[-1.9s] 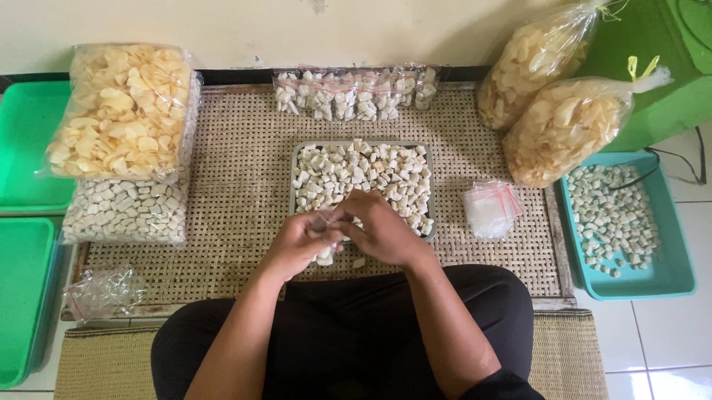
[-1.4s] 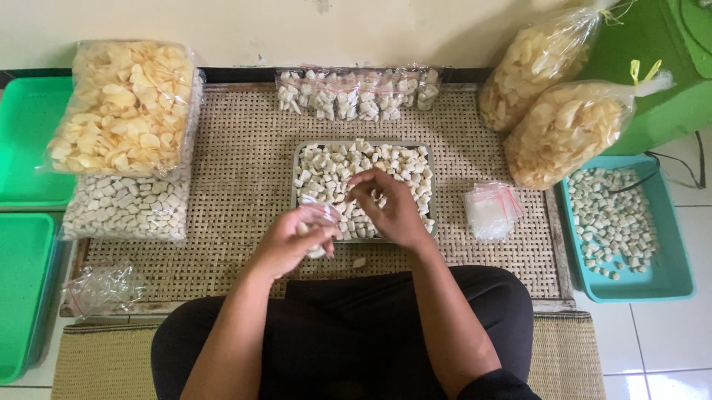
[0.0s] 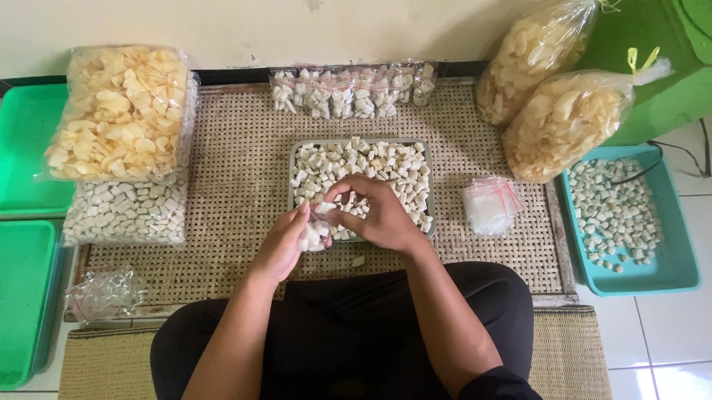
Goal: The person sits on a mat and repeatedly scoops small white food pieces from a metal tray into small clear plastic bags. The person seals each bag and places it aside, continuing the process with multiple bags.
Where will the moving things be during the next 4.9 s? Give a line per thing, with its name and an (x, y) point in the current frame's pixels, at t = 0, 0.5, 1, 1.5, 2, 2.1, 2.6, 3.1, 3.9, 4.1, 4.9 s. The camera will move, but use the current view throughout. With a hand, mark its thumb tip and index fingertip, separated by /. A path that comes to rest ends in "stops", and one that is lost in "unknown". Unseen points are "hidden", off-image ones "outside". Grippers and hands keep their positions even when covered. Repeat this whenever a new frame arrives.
small clear zip bag of white pieces: (315, 230) (314, 230) (313, 228) (316, 226) (320, 227) (321, 229) (323, 229) (323, 232) (289, 218) (292, 219) (304, 229)
left hand: (308, 205)/(335, 220) (309, 200)/(336, 220) (308, 197)/(333, 224) (307, 200)/(332, 224) (337, 238)/(343, 214) (338, 242)/(343, 215) (340, 227)/(340, 208) (340, 233)/(341, 228) (298, 204)/(296, 176) (241, 193)/(299, 179) (278, 193)/(327, 205)
right hand: (327, 218)/(323, 199) (319, 224)/(314, 215) (318, 225)/(315, 210) (323, 216)/(320, 213) (322, 220)/(320, 213) (321, 223)/(319, 218) (328, 221)/(326, 220) (336, 212)/(328, 208) (333, 220)/(339, 210) (319, 223)/(326, 212) (339, 187)/(338, 176)

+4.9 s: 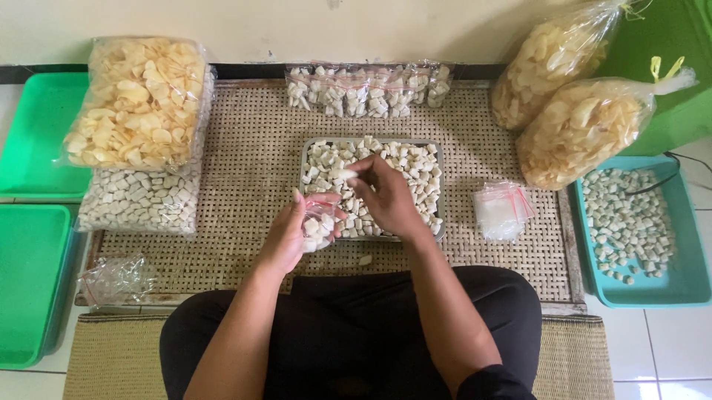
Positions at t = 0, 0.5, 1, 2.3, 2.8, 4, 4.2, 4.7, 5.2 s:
small clear zip bag of white pieces: (317, 226) (328, 235) (328, 240) (328, 236) (298, 206) (304, 214) (312, 217) (322, 225) (319, 231)
left hand: (294, 188)/(340, 203) (317, 201)/(350, 219) (314, 195)/(349, 231) (350, 235)/(354, 222) (318, 200)/(318, 191) (272, 188)/(324, 195) (289, 187)/(332, 205) (314, 200)/(336, 229) (311, 192)/(345, 223)
right hand: (353, 185)/(352, 174) (341, 215)/(333, 217) (330, 224)/(327, 220) (335, 220)/(328, 218) (367, 195)/(363, 187) (356, 196)/(349, 194) (366, 171)/(356, 168) (335, 211)/(323, 207) (319, 221)/(312, 213)

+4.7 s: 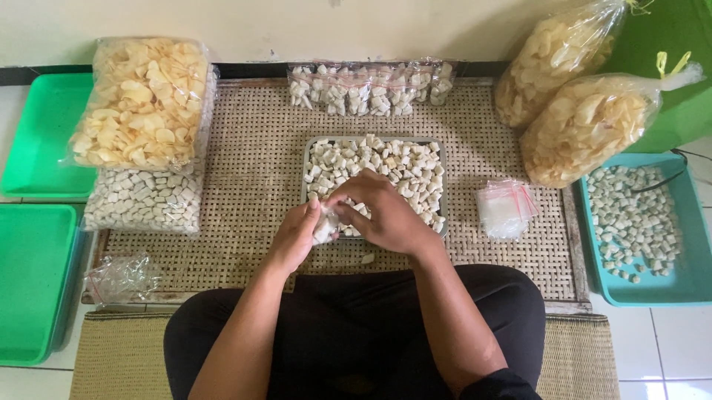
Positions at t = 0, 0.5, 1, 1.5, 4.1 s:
left hand: (315, 199)/(338, 228) (312, 190)/(346, 221) (337, 222)/(337, 215) (333, 205)/(335, 198) (375, 264)/(369, 265)
right hand: (336, 209)/(324, 205) (320, 219)/(314, 211) (336, 212)/(322, 187) (339, 200)/(336, 187) (459, 130)/(458, 125)

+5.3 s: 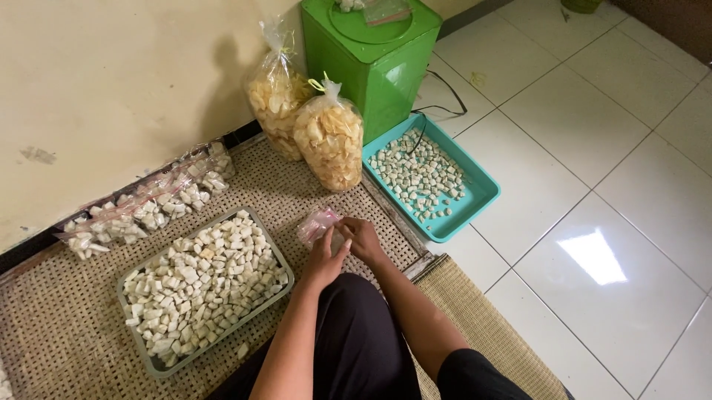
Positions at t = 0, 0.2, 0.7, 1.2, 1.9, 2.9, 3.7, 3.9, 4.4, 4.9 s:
small clear zip bag with red strip: hidden hidden hidden hidden hidden hidden (368, 229) (368, 227) (282, 284) (189, 345)
left hand: (353, 241)/(333, 232) (346, 236)/(330, 232) (318, 235)/(316, 236) (314, 235)/(300, 234) (335, 229)/(336, 226) (335, 225)/(333, 225) (316, 243)/(315, 240) (316, 244)/(316, 244) (282, 295)/(270, 281) (183, 359)/(184, 354)
right hand: (338, 223)/(333, 225) (341, 221)/(340, 221) (335, 232)/(333, 231) (384, 209)/(379, 211) (350, 228)/(346, 229) (362, 225)/(356, 230) (388, 231)/(381, 234) (388, 228)/(382, 230) (289, 251)/(286, 237) (192, 319)/(199, 303)

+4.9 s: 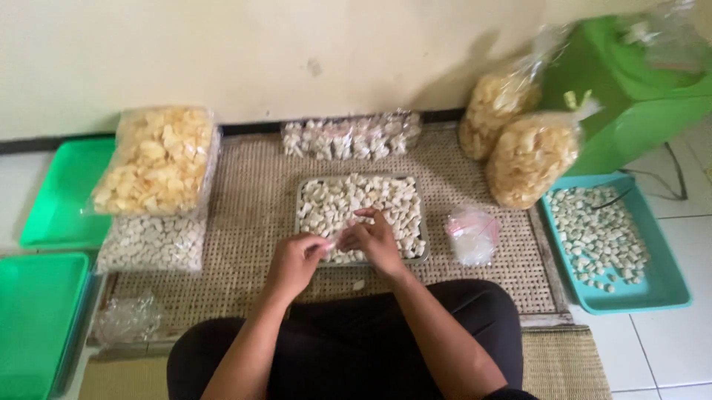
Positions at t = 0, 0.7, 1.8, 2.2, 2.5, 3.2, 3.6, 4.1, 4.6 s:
small clear zip bag with red strip: (336, 241) (316, 234) (308, 244) (304, 247) (310, 253) (316, 247) (299, 235) (301, 234) (310, 245)
small white food piece: hidden hidden hidden hidden hidden hidden hidden (333, 186) (312, 241)
left hand: (329, 248)/(331, 246) (321, 246)/(317, 244) (307, 235)/(297, 228) (306, 241)/(299, 230) (313, 249)/(311, 234) (306, 230)/(327, 245) (275, 215)/(319, 223) (280, 215)/(321, 227) (296, 222)/(332, 243)
right hand: (349, 223)/(353, 215) (316, 234)/(316, 237) (312, 254)/(312, 252) (307, 277)/(306, 265) (304, 291)/(304, 278) (366, 217)/(356, 211) (347, 199)/(347, 186) (337, 189)/(334, 186) (322, 231)/(312, 231)

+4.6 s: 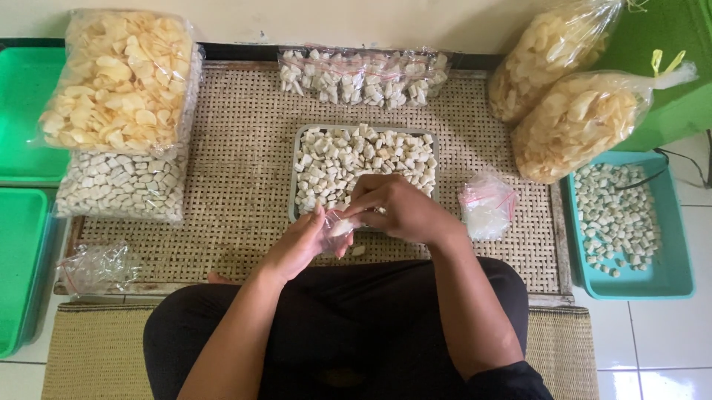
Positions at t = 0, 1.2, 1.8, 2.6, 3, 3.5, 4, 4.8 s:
small clear zip bag with red strip: (336, 230) (325, 224) (323, 225) (328, 231) (323, 236) (328, 252) (323, 232) (327, 230)
small white food piece: (340, 227) (323, 239) (322, 241) hidden hidden hidden hidden hidden
left hand: (322, 202)/(359, 226) (308, 192)/(349, 214) (305, 196)/(345, 213) (313, 200)/(349, 223) (312, 194)/(344, 222) (341, 205)/(360, 237) (302, 193)/(342, 206) (315, 197)/(352, 205)
right hand: (352, 216)/(341, 215) (434, 191)/(429, 182) (411, 190)/(413, 181) (335, 225)/(327, 219) (320, 238)/(315, 229) (337, 231)/(317, 223) (428, 165)/(425, 154) (343, 197)/(335, 193)

